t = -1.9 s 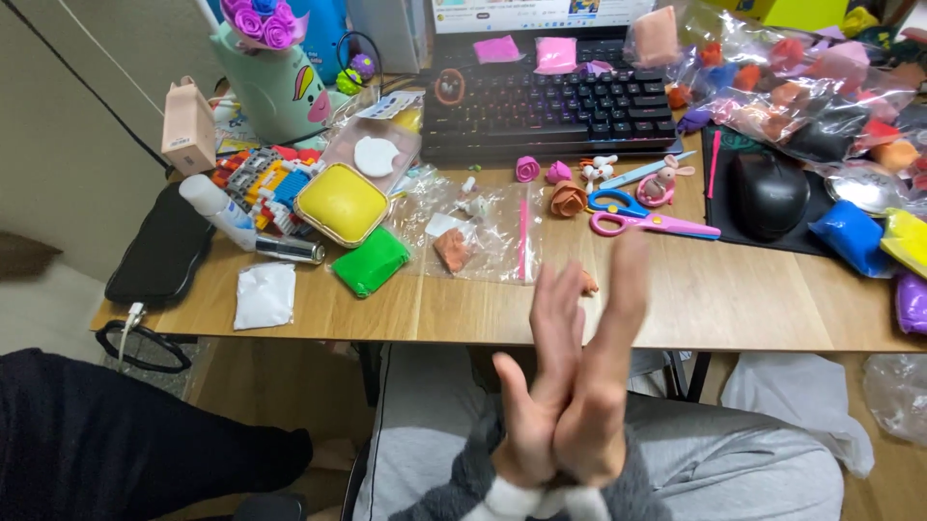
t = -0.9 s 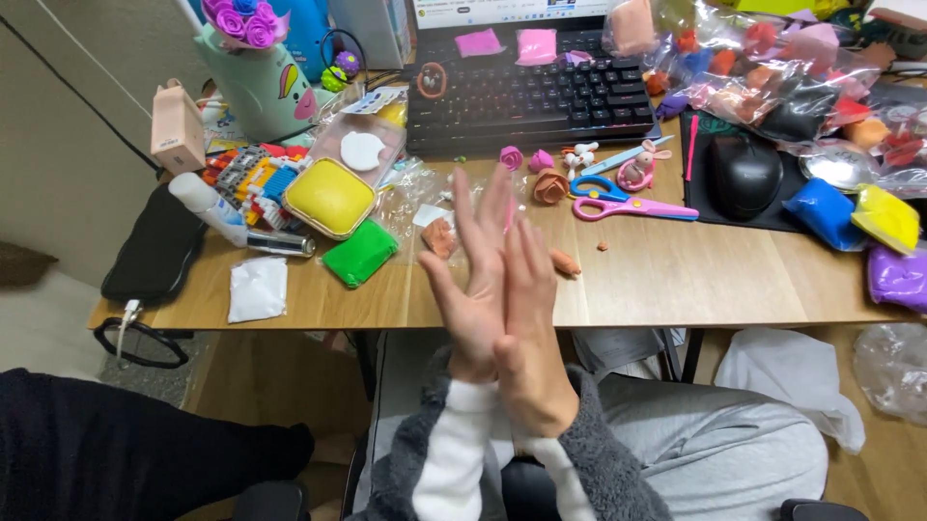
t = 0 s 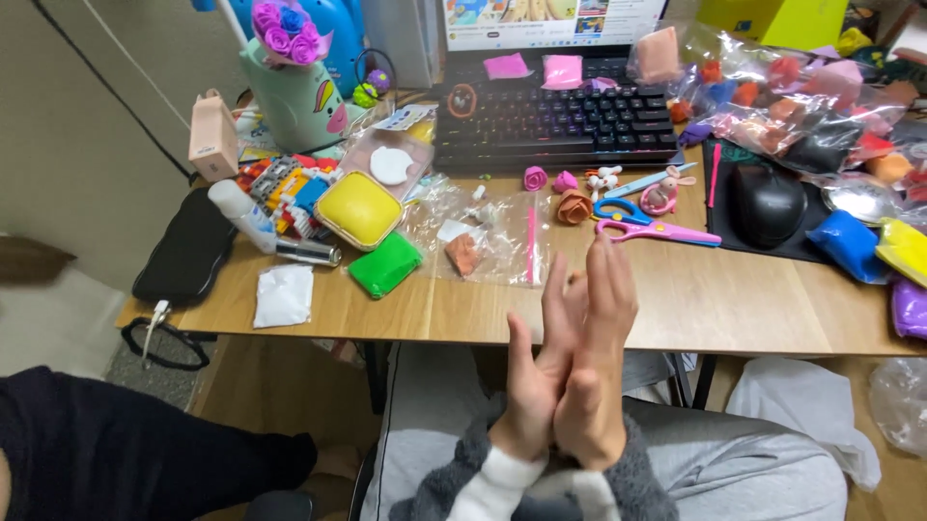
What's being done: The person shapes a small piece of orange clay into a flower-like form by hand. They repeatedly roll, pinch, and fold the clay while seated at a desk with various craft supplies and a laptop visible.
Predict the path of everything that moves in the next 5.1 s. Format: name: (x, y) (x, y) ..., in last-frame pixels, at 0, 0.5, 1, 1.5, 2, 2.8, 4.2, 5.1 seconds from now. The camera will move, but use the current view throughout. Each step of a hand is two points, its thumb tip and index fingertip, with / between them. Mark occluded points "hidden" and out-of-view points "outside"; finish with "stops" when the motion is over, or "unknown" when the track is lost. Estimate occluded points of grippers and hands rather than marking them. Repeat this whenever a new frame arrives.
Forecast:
small orange clay petal: hidden hidden hidden hidden hidden (618, 342) (570, 338) (573, 335)
left hand: (511, 318)/(570, 256) (525, 320)/(593, 273) (660, 368)/(699, 325) (644, 339)/(615, 268) (612, 335)/(574, 248) (608, 348)/(611, 316) (557, 344)/(549, 313) (553, 349)/(550, 307)
right hand: (595, 367)/(599, 246) (607, 336)/(624, 235) (813, 340)/(788, 268) (787, 330)/(737, 293) (609, 356)/(607, 333) (623, 343)/(618, 336) (565, 342)/(563, 314) (585, 333)/(580, 325)

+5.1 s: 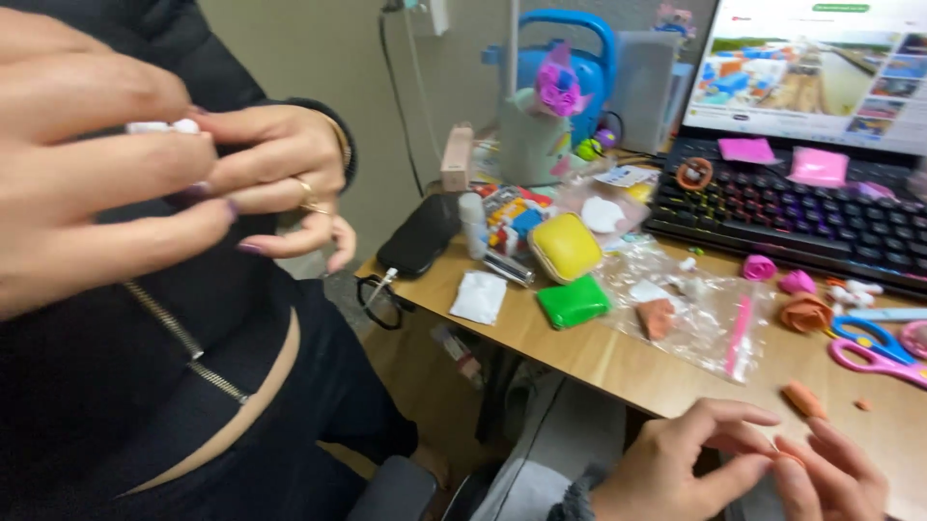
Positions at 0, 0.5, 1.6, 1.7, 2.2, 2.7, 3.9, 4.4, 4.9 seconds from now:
small orange clay petal: (778, 454) (796, 454) (809, 460) (812, 459) (817, 466) (795, 463) (806, 478) (781, 460) (803, 460)
left hand: (762, 459)/(770, 412) (778, 455)/(785, 410) (811, 462)/(816, 460) (809, 458)/(807, 456) (822, 476)/(825, 472) (793, 456)/(791, 461) (780, 475)/(784, 475) (756, 454)/(763, 458) (767, 456)/(777, 457)
right hand: (785, 460)/(779, 449) (797, 454)/(807, 426) (810, 467)/(803, 462) (808, 471)/(805, 455) (808, 475)/(802, 462) (782, 465)/(782, 451) (806, 485)/(815, 457) (791, 469)/(787, 457) (819, 476)/(815, 480)

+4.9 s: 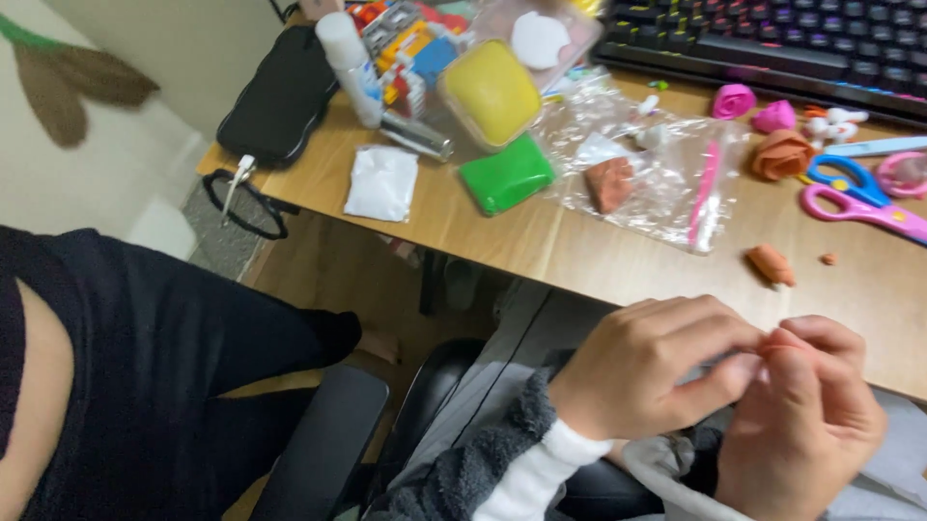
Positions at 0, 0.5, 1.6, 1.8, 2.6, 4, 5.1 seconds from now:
orange clay rosebud: (769, 265) (769, 265) (769, 265) (769, 265) (797, 315) (766, 323) (761, 358)
small orange clay petal: (779, 344) (770, 330) (784, 338) (788, 342) (831, 390) (821, 400) (817, 422)
left hand: (751, 356)/(758, 351) (738, 325)/(737, 328) (792, 339)/(781, 347) (789, 349)/(783, 358) (827, 347)/(825, 306) (784, 339)/(804, 308) (818, 385)/(795, 355)
right hand: (786, 351)/(779, 354) (789, 339)/(778, 325) (845, 361)/(791, 308) (776, 342)/(776, 335) (848, 393)/(824, 364) (845, 406)/(806, 384) (847, 431)/(778, 358)

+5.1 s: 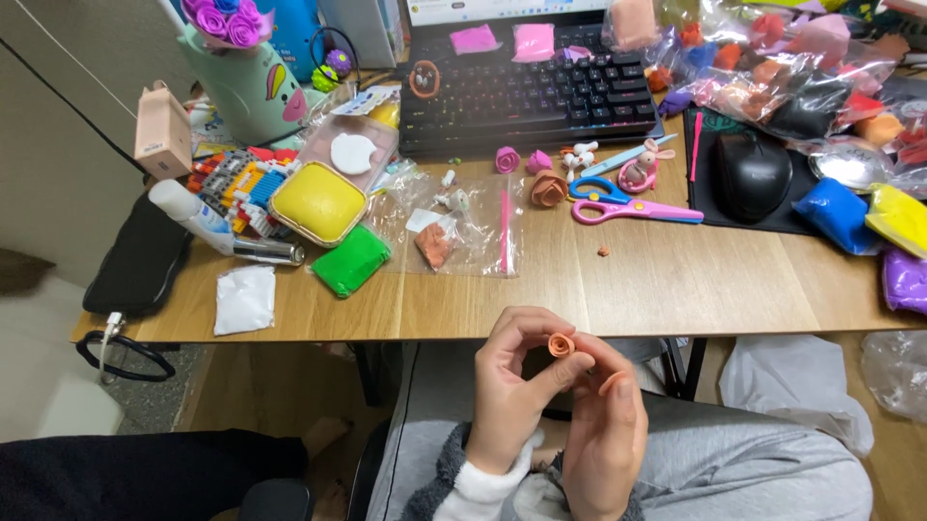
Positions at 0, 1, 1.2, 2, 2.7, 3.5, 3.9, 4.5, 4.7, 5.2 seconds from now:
orange clay rosebud: (561, 346) (556, 326) (550, 323) (556, 333) (557, 327) (543, 370) (530, 370) (532, 372) (534, 373) (525, 371)
small orange clay petal: (613, 382) (594, 384) (582, 385) (583, 352) (581, 346) (598, 352) (585, 351) (580, 350) (581, 344) (573, 350)
left hand: (588, 353)/(569, 336) (561, 340)/(559, 299) (553, 335)/(542, 290) (546, 335)/(559, 310) (552, 334)/(557, 304) (597, 368)/(591, 354) (574, 356)/(575, 353) (573, 358)/(575, 357) (574, 364)/(576, 359) (564, 358)/(565, 357)
right hand: (625, 381)/(581, 342) (605, 383)/(579, 336) (591, 386)/(573, 333) (594, 358)/(576, 360) (592, 352)/(576, 359) (597, 357)/(593, 338) (587, 366)/(591, 331) (587, 358)/(583, 327) (582, 355)/(575, 349) (562, 355)/(571, 316)

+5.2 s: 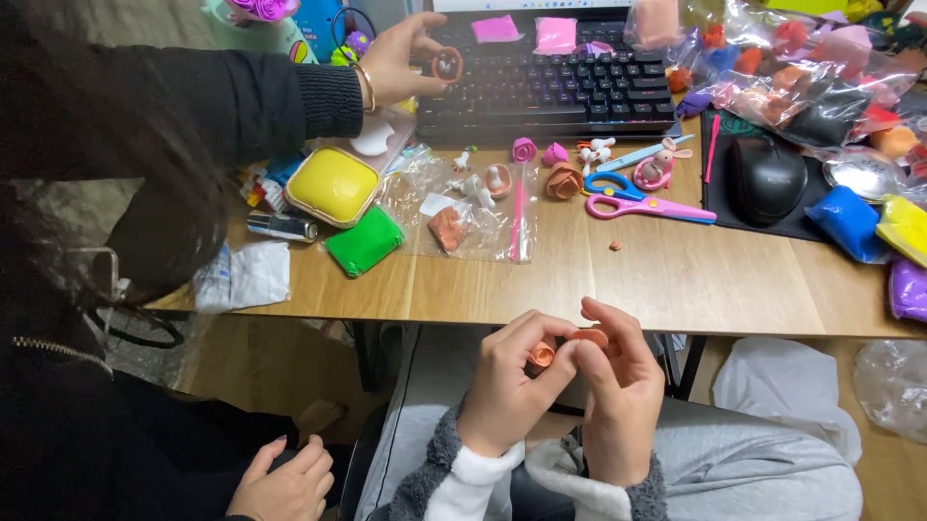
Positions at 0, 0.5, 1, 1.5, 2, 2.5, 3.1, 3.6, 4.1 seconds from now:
orange clay rosebud: (540, 355) (533, 357) (535, 357) (534, 352) (548, 345) (564, 357) stops
small orange clay petal: (588, 337) (583, 338) (600, 334) (590, 337) (605, 329) (624, 332) (634, 337) (624, 341) (625, 335)
left hand: (580, 343)/(581, 344) (572, 346)/(571, 348) (584, 351)/(584, 342) (577, 343)/(576, 344) (592, 330)/(593, 330) (613, 345)/(616, 338) (618, 358)/(616, 342) (611, 345)/(607, 347) (614, 346)/(615, 339)
right hand: (576, 342)/(585, 305) (587, 344)/(579, 316) (599, 337)/(591, 343) (594, 340)/(587, 330) (617, 342)/(603, 304) (630, 338)/(619, 337) (638, 339)/(623, 355) (617, 347)/(614, 326) (632, 341)/(621, 336)

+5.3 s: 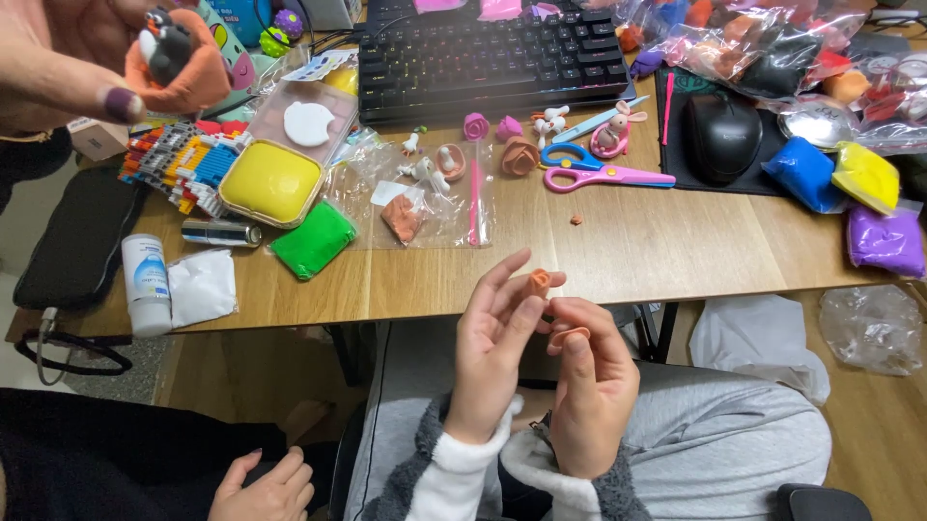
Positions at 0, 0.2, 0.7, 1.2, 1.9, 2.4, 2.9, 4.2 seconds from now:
orange clay rosebud: (539, 284) (551, 286) (544, 291) (563, 300) (568, 294) (591, 257) (595, 259) (605, 259)
small orange clay petal: (569, 334) (573, 337) (578, 326) (583, 315) (585, 305) (604, 264) (608, 264) (619, 263)
white cat-shaped dish: (307, 123) (307, 123) (307, 123) (307, 123) (307, 123) (307, 123) (310, 123) (404, 147)
left hand: (537, 301)/(531, 256) (542, 303)/(535, 264) (552, 310)/(530, 273) (568, 324)/(546, 292) (563, 312)/(558, 298) (311, 134)/(278, 102) (321, 145)/(326, 103) (355, 113)/(433, 110)
right hand: (576, 335)/(557, 312) (573, 334)/(563, 301) (588, 325)/(571, 321) (587, 322)/(580, 320) (585, 308)/(590, 310) (609, 259)/(590, 253) (614, 262)/(598, 253) (628, 261)/(602, 259)

